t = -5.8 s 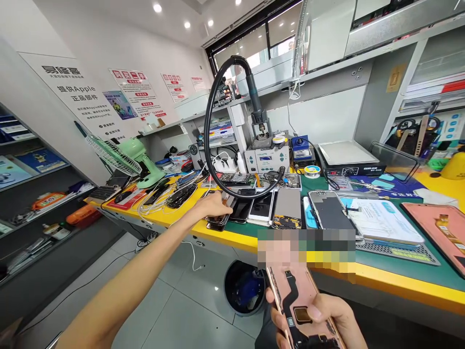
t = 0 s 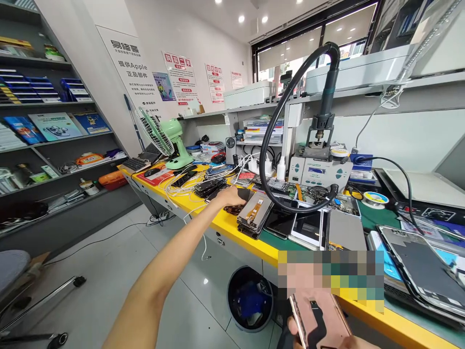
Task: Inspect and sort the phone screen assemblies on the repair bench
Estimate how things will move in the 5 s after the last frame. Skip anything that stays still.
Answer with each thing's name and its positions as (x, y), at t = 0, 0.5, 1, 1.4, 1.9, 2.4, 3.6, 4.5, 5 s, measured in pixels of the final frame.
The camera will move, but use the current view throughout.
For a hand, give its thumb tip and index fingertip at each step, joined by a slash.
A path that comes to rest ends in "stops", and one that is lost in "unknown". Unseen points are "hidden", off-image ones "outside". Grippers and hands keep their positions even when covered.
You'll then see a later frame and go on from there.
stack of copper-pink backed phone screens: hidden hidden (329, 331) (327, 327) (318, 334) (295, 325) (260, 331) (216, 276) (202, 276)
left hand: (246, 203)/(238, 195) (243, 206)/(240, 194) (241, 208)/(237, 201) (240, 208)/(232, 196) (275, 300)/(263, 261) (310, 337)/(280, 283) (281, 338)/(267, 319) (229, 277)/(219, 281) (203, 210)/(198, 213)

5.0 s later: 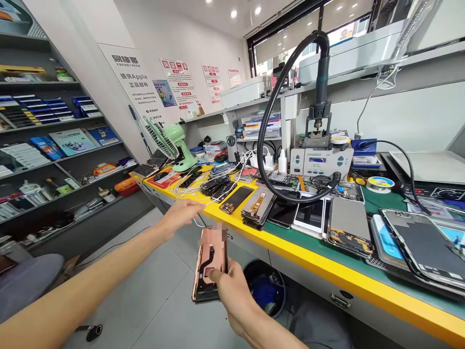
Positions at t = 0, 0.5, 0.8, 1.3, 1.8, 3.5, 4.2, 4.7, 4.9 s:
stack of copper-pink backed phone screens: (210, 265) (219, 270) (220, 267) (221, 262) (219, 233) (244, 197) stops
black phone screen with orange circuitry: (236, 200) (238, 197) (236, 198) (239, 197) (218, 178) (209, 205) (216, 196) (221, 190) (221, 190)
left hand: (208, 206)/(204, 210) (237, 208)/(232, 202) (236, 208)/(229, 203) (237, 202)/(230, 199) (217, 178)/(214, 177) (211, 210)/(207, 214) (218, 202)/(216, 205) (224, 196)/(222, 199) (222, 195)/(218, 198)
right hand: (209, 273)/(211, 264) (221, 282)/(221, 269) (220, 276)/(222, 266) (219, 268)/(220, 263) (215, 237)/(217, 232) unknown

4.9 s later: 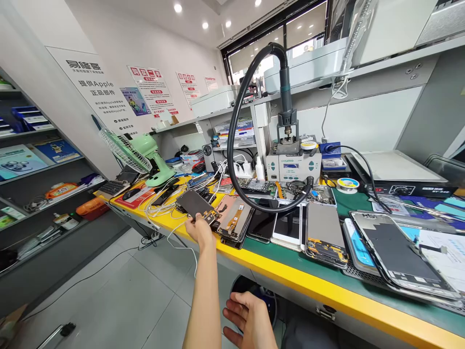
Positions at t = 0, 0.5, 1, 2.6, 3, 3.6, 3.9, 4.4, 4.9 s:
black phone screen with orange circuitry: (197, 207) (179, 259) (201, 261) (206, 310) (205, 308) (212, 305) (214, 305) (214, 301) (214, 306)
left hand: (198, 213)/(194, 216) (175, 267)/(168, 275) (198, 278)/(193, 270) unknown
right hand: (240, 291)/(234, 297) (208, 282)/(210, 276) (204, 285)/(200, 295) outside/(223, 308) outside/(220, 325) outside/(220, 315) outside/(220, 313) outside/(221, 316) outside/(225, 317)

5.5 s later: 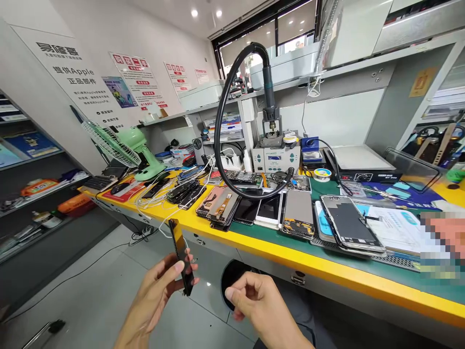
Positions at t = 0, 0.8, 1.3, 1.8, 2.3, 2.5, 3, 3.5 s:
black phone screen with orange circuitry: (182, 257) (171, 226) (192, 198) (189, 189) (207, 198) (208, 198) (208, 198) hidden
left hand: (185, 262)/(190, 253) (182, 213)/(184, 219) (200, 201)/(192, 208) (184, 189)/(189, 195) (211, 202)/(202, 199) (214, 202)/(206, 196) (215, 201)/(206, 196) unknown
right hand: (226, 286)/(233, 304) (233, 267)/(236, 285) (242, 255)/(250, 278) (257, 240)/(267, 267) (252, 241)/(266, 267) stops

